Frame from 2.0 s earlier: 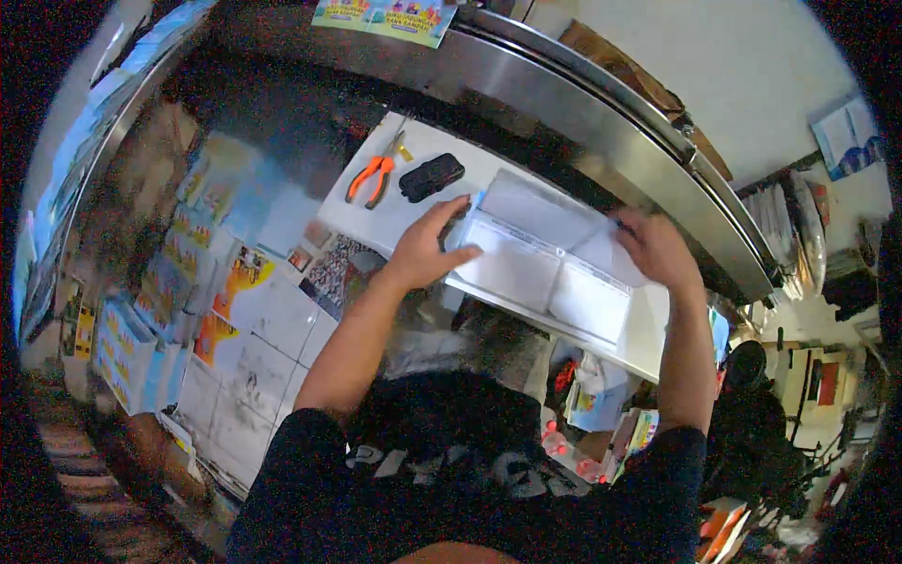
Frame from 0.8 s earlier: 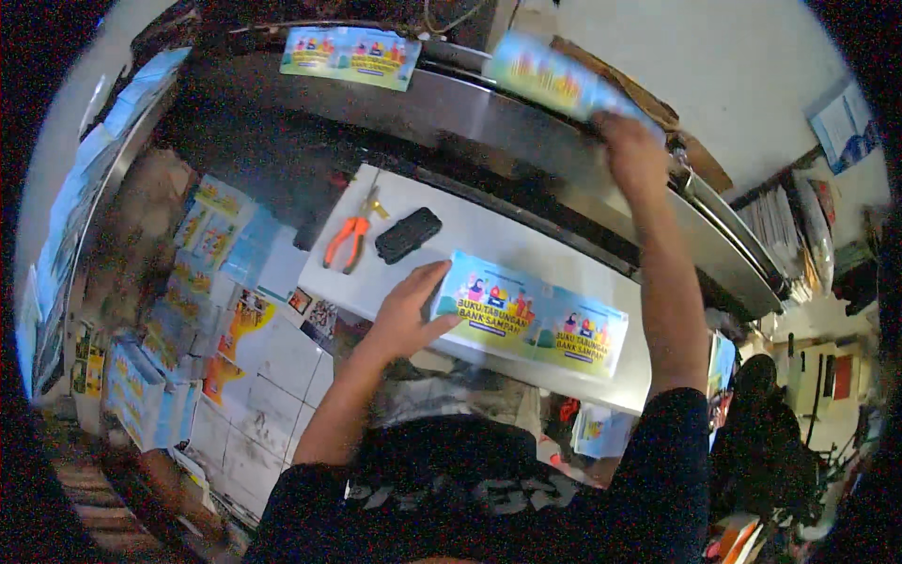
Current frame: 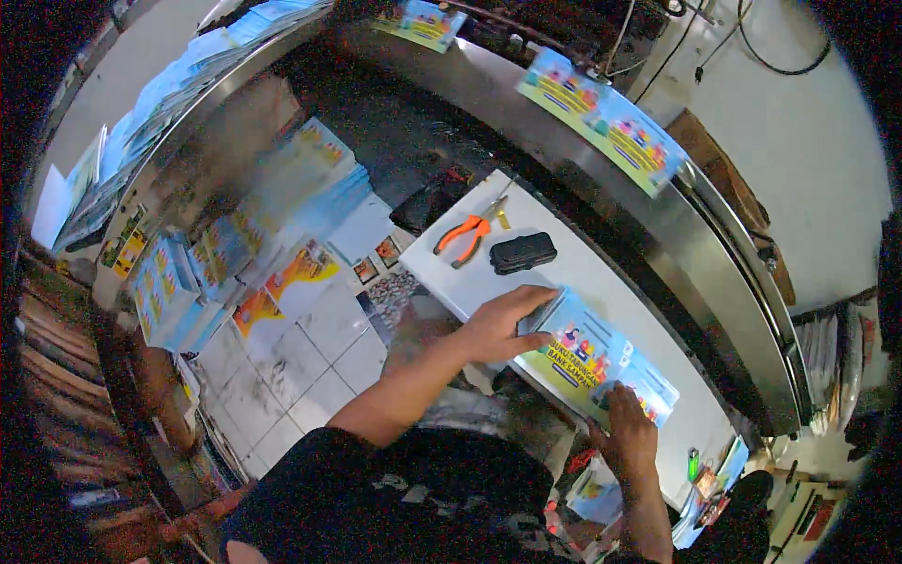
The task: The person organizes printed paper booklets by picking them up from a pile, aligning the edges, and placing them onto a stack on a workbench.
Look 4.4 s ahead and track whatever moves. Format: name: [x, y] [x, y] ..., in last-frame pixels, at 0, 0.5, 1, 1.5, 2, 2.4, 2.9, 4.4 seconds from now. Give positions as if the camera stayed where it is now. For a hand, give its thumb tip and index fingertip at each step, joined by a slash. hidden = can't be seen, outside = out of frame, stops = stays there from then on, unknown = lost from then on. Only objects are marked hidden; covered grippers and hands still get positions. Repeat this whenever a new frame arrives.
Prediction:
colorful printed booklet: [599, 362] [599, 367] [510, 60] [510, 60] [510, 60] [510, 60] [510, 60] hidden
colorful printed booklet: hidden hidden [603, 366] [594, 372] [734, 198] [678, 189] stops
colorful printed booklet: hidden hidden hidden hidden [601, 373] [601, 373] [598, 362] [554, 88]
left hand: [547, 341]/[554, 292] [546, 336]/[552, 291] [535, 321]/[548, 287] [536, 324]/[549, 291] [546, 346]/[555, 295] [548, 347]/[553, 295] [546, 338]/[554, 291] [544, 328]/[553, 290]
right hand: [594, 427]/[613, 392] [680, 376]/[678, 362] [688, 284]/[688, 260] [584, 438]/[615, 390] [783, 255]/[783, 225] [666, 274]/[666, 251] [600, 430]/[609, 395] [609, 418]/[619, 377]

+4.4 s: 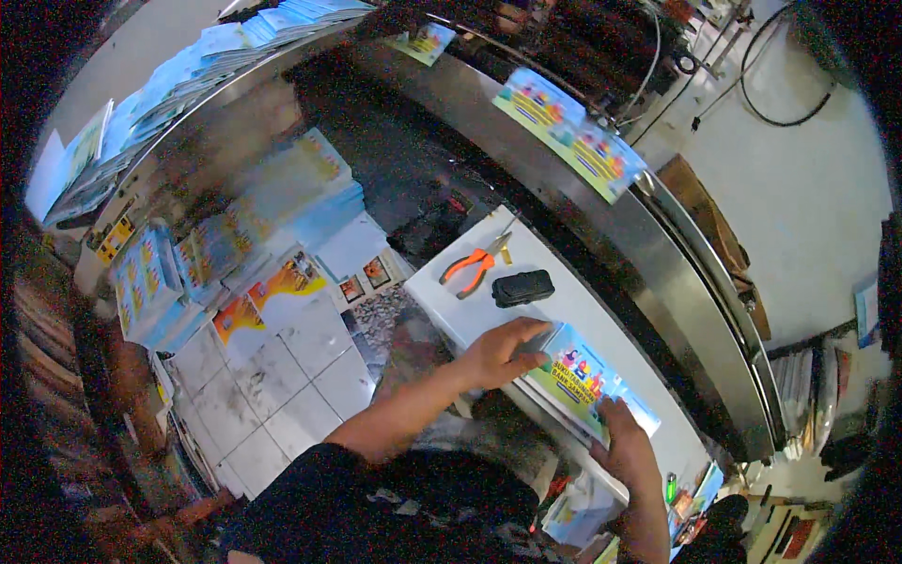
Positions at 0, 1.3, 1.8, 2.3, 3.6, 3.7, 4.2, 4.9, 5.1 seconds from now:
colorful printed booklet: [589, 384] [504, 83] [504, 83] [504, 83] hidden hidden hidden hidden hidden
colorful printed booklet: hidden [623, 426] [700, 216] [500, 81] [500, 81] [500, 81] [500, 81] hidden hidden
colorful printed booklet: hidden hidden [591, 397] [595, 392] [534, 97] stops
colorful printed booklet: hidden hidden hidden hidden [590, 386] [588, 387] [583, 385] [763, 190] [681, 240]
right hand: [595, 443]/[605, 406] [632, 438]/[629, 413] [691, 237]/[696, 209] [578, 451]/[602, 410] [587, 439]/[599, 409] [581, 446]/[595, 416] [583, 452]/[602, 415] [761, 266]/[765, 241] [687, 275]/[685, 258]

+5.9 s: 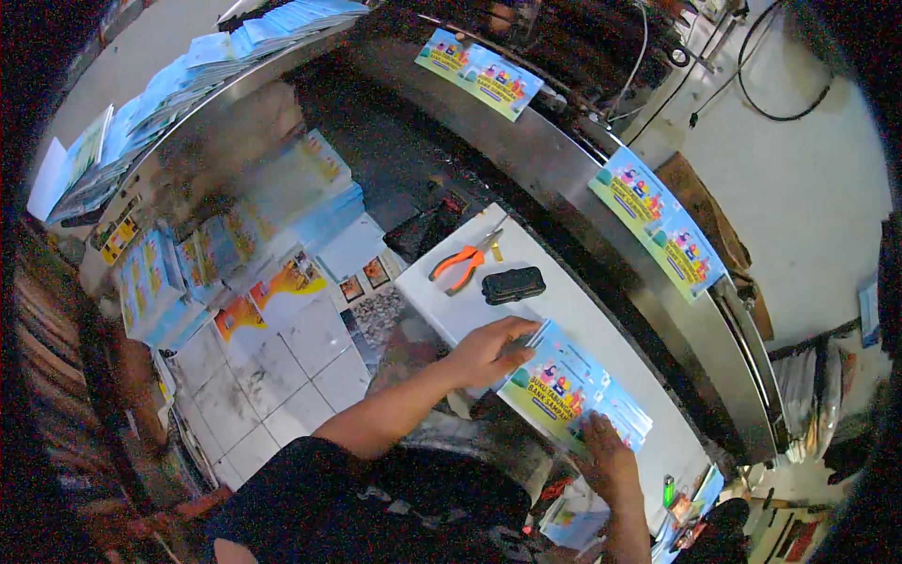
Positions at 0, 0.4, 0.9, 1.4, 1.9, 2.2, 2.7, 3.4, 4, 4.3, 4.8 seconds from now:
colorful printed booklet: [575, 393] [567, 384] [682, 174] [493, 92] [493, 92] [493, 92] [493, 92] [493, 92] hidden hidden hidden
colorful printed booklet: hidden hidden [579, 394] [576, 385] [573, 381] [751, 185] [508, 95] stops
colorful printed booklet: hidden hidden hidden hidden hidden [579, 392] [579, 392] [571, 384] [666, 216] [514, 98] [514, 98]
right hand: [579, 456]/[590, 420] [636, 427]/[636, 408] [714, 243]/[716, 224] [576, 443]/[592, 409] [628, 420]/[630, 405] [759, 273]/[764, 236] [607, 399]/[617, 368] [600, 436]/[604, 414] [671, 268]/[668, 253] [583, 419]/[600, 387] [644, 408]/[645, 390]

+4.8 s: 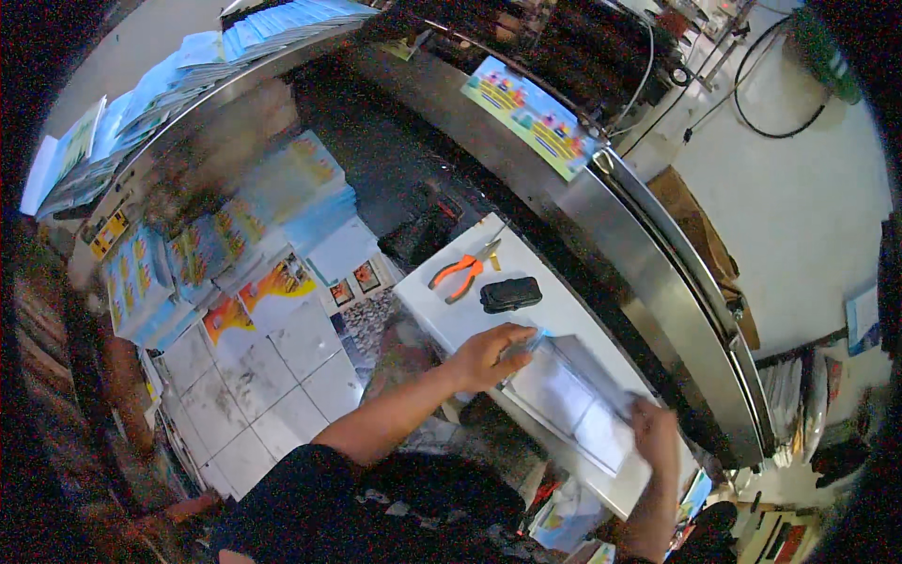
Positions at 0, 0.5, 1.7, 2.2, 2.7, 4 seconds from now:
colorful printed booklet: [581, 395] [666, 231] [510, 109] [510, 109] [510, 109] hidden
colorful printed booklet: hidden [576, 400] [616, 367] [660, 249] stops
colorful printed booklet: hidden hidden [559, 409] [559, 409] [559, 389] [638, 228]
right hand: [635, 414]/[637, 397] [684, 248]/[685, 235] [691, 372]/[692, 361] [648, 314]/[652, 302] [577, 447]/[591, 420] [567, 452]/[583, 419]

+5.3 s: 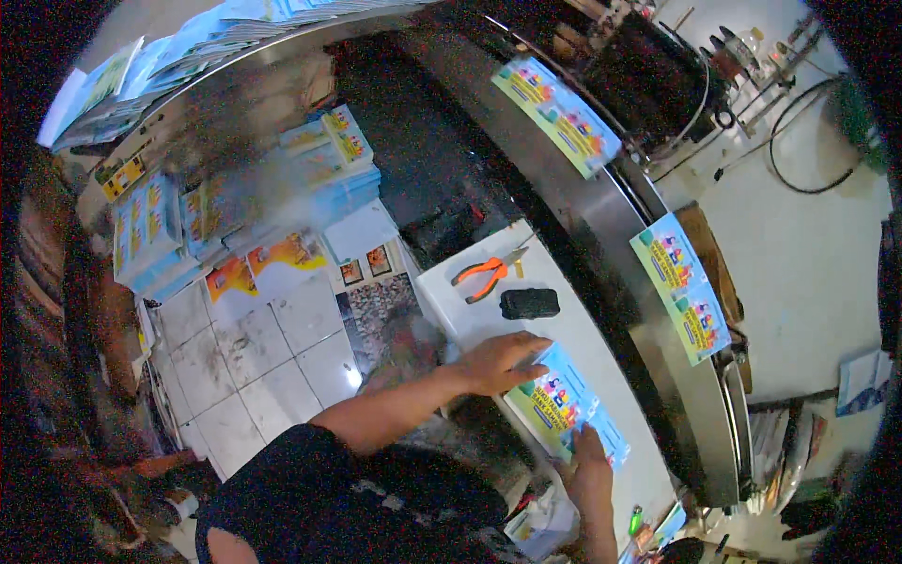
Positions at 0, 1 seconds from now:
colorful printed booklet: [568, 409] [685, 273]
right hand: [556, 460]/[580, 430] [694, 303]/[696, 284]

